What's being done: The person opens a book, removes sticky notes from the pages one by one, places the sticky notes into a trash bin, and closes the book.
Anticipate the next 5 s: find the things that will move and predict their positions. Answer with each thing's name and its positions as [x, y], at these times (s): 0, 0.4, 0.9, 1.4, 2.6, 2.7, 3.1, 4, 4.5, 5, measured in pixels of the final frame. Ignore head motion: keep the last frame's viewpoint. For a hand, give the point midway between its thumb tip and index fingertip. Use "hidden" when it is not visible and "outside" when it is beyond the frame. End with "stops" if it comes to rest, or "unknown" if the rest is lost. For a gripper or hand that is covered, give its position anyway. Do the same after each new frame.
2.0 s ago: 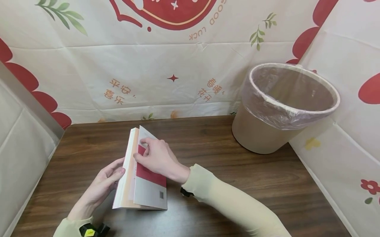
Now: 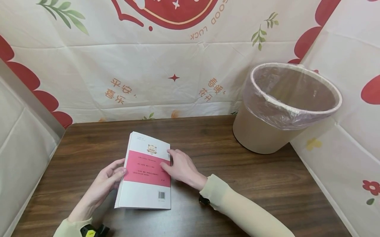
white and pink paperback book: [146, 172] [149, 173] [155, 174] [159, 175] [166, 175] [167, 175] [169, 174] [172, 175] stops
left hand: [133, 164] [136, 166] [141, 169] [145, 171] [153, 171] [153, 171] [156, 171] [158, 172] [160, 169] [164, 167]
right hand: [171, 158] [174, 161] [178, 162] [182, 162] [190, 163] [190, 164] [192, 164] [195, 157] stops

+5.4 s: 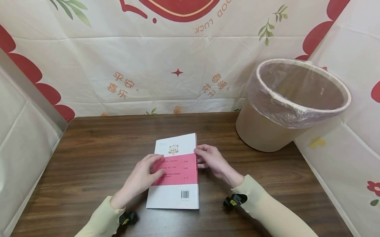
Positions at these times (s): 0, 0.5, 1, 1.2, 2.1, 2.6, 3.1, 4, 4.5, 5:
white and pink paperback book: [175, 170] [173, 169] [169, 167] [166, 166] [154, 161] [150, 162] [158, 151] [172, 148] [180, 150] [182, 151]
left hand: [170, 164] [178, 162] [179, 156] [178, 153] [165, 149] [150, 145] [152, 139] [162, 139] [166, 141] [165, 142]
right hand: [200, 151] [196, 146] [190, 141] [186, 141] [176, 140] [190, 142] [195, 140] [199, 139] [206, 138] [210, 139]

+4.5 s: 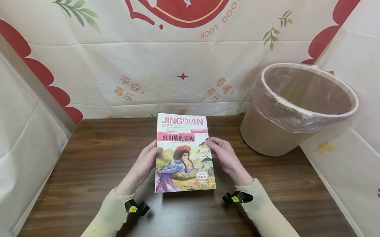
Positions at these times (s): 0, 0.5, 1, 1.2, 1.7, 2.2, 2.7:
left hand: [170, 143] [170, 145] [171, 147] [171, 147] [172, 149] [172, 151] unknown
right hand: [210, 141] [214, 141] [213, 143] [211, 144] [209, 147] [207, 149] unknown

